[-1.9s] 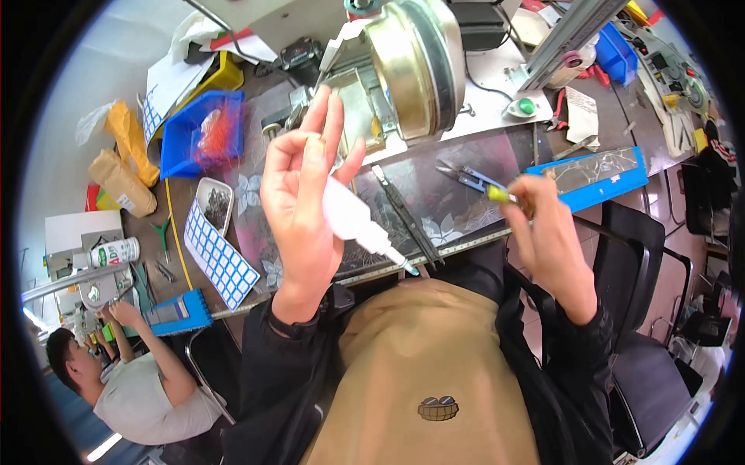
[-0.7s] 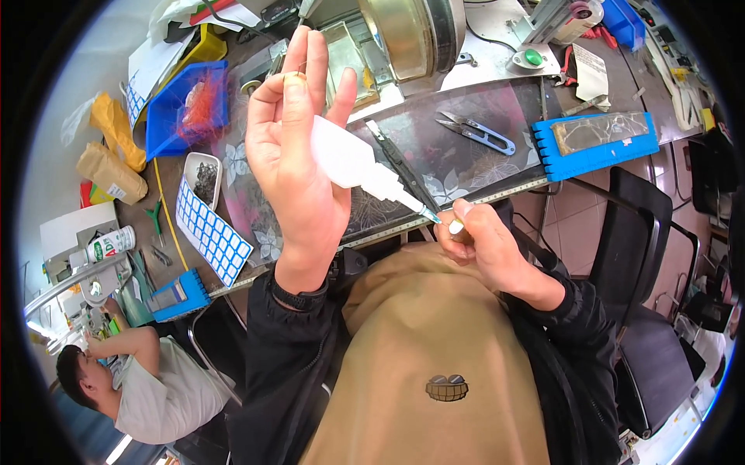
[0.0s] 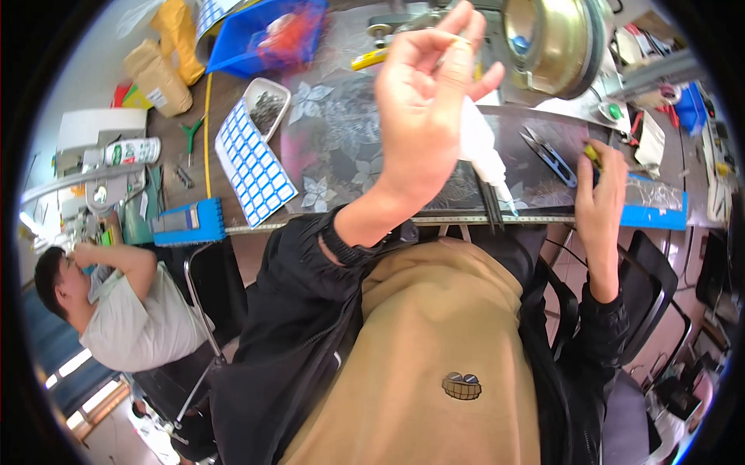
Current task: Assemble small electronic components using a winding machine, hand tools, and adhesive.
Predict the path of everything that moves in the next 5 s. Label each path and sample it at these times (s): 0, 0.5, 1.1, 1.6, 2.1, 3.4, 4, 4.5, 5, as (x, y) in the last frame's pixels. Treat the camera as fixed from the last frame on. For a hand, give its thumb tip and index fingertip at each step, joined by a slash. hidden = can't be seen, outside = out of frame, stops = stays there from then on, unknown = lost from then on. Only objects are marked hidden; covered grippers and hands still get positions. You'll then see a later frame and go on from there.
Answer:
white squeeze bottle with teal nozzle: (480, 145) (486, 153) (476, 169) (479, 161) (445, 117) (621, 87) (615, 81) (604, 72) (591, 60)
tiny component with thin wire leads: (463, 41) (476, 41) hidden hidden hidden (478, 102) (479, 102) (480, 101) hidden
left hand: (461, 51)/(459, 44) (481, 48)/(474, 46) (491, 69)/(483, 62) (491, 70)/(485, 64) (475, 75)/(472, 69) (456, 101)/(456, 91) stops
right hand: (581, 156)/(588, 139) (403, 272)/(404, 225) (363, 267)/(377, 252) (395, 256)/(412, 213) (477, 156)/(496, 116) (631, 91)/(617, 50) (637, 91)/(614, 39) (615, 92)/(598, 42) (584, 95)/(572, 45)

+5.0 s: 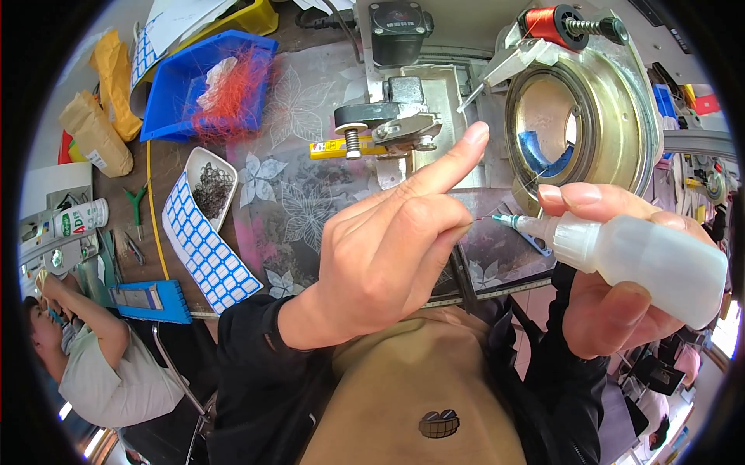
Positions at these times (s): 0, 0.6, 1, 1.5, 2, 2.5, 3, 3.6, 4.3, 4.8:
white squeeze bottle with teal nozzle: (636, 257) (652, 260) hidden (683, 129) hidden hidden hidden hidden hidden hidden
long black-handled blade: (461, 270) (461, 270) (461, 270) (461, 270) (461, 270) (473, 267) (504, 285) (541, 281) (564, 323) (528, 338)
right hand: (612, 322)/(616, 202) (662, 288)/(662, 223) unknown

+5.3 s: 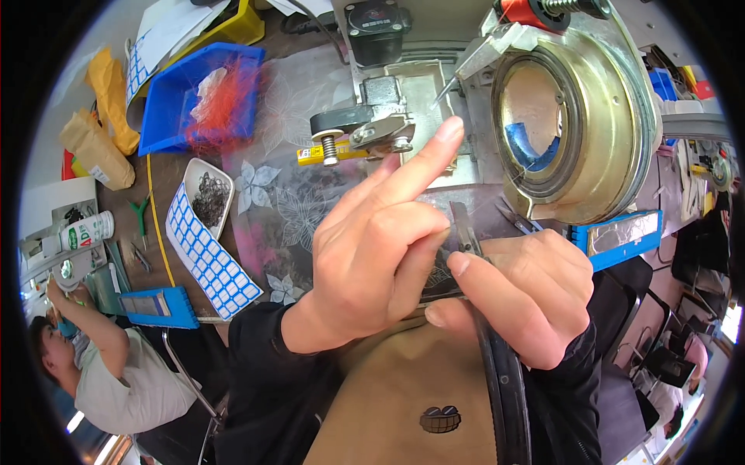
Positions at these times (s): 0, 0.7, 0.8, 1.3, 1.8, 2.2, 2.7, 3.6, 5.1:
long black-handled blade: (501, 355) (501, 371) (499, 372) (498, 364) (516, 331) (460, 269) (463, 286) stops
tiny component with thin wire leads: (453, 226) (453, 227) (453, 228) (459, 234) (454, 228) (467, 234) (483, 245) (491, 237) (485, 231)
left hand: (441, 210)/(432, 210) (442, 216)/(431, 211) (442, 215)/(430, 211) (447, 223)/(437, 220) (442, 222)/(428, 216) (452, 233)/(438, 219) (472, 245)/(457, 230) (478, 237)/(469, 220) (467, 225)/(455, 214)
right hand: (428, 300)/(470, 254) (429, 338)/(477, 287) (429, 336)/(476, 285) (441, 297)/(473, 266) (459, 311)/(479, 282) (482, 246)/(461, 218) (498, 254)/(497, 234) (497, 233)/(506, 223) (516, 250)/(539, 230)

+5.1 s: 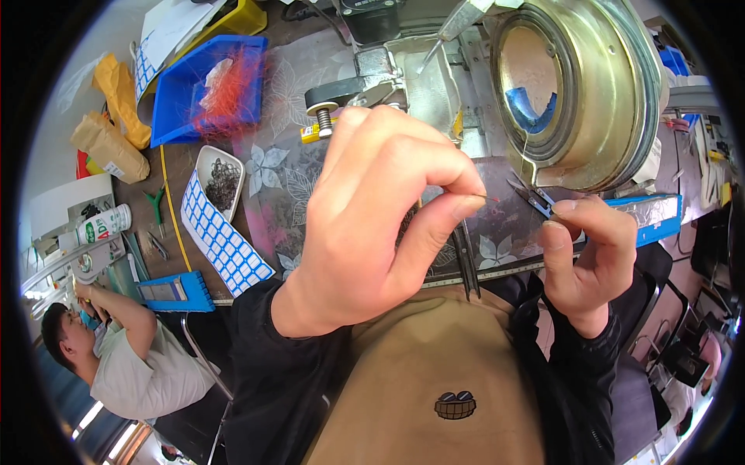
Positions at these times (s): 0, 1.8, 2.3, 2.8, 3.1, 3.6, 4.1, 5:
white squeeze bottle with teal nozzle: hidden hidden (710, 308) (672, 255) (671, 258) (666, 256) (663, 260) hidden
tiny component with thin wire leads: (488, 198) (504, 210) (500, 212) (498, 208) (497, 208) hidden hidden hidden
left hand: (469, 192)/(454, 180) (479, 209)/(469, 199) (473, 210)/(469, 200) stops

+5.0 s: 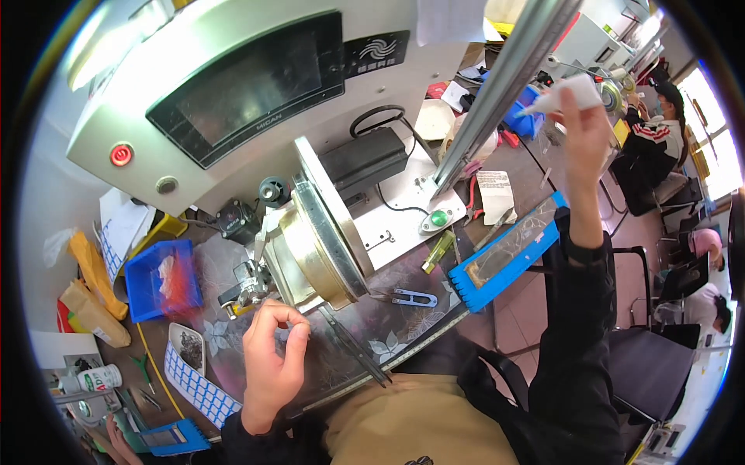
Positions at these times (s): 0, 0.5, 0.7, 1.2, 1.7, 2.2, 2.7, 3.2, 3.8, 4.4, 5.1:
right hand: (567, 90)/(559, 83) (516, 101)/(521, 82) (545, 164)/(553, 142) (354, 326)/(324, 312) (346, 322)/(316, 314) (334, 317)/(315, 317) (336, 318)/(316, 302) (333, 315)/(314, 311) (328, 317)/(312, 303) (329, 315)/(318, 312) (329, 315)/(318, 313)

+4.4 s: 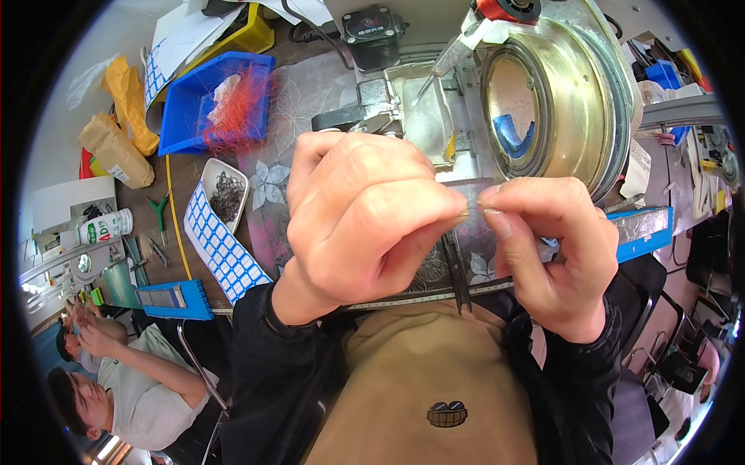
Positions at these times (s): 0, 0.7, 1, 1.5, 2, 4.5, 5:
tiny component with thin wire leads: (471, 206) (464, 212) (449, 194) (427, 78) hidden hidden hidden
left hand: (443, 193)/(445, 194) (435, 203)/(438, 200) (419, 185)/(424, 183) (396, 85)/(393, 73) (478, 102)/(482, 79) (565, 271)/(582, 260) (555, 273)/(576, 263)
right hand: (495, 209)/(490, 199) (490, 209)/(487, 200) (492, 203)/(487, 180) (581, 210)/(592, 202) (543, 118)/(520, 83) unknown

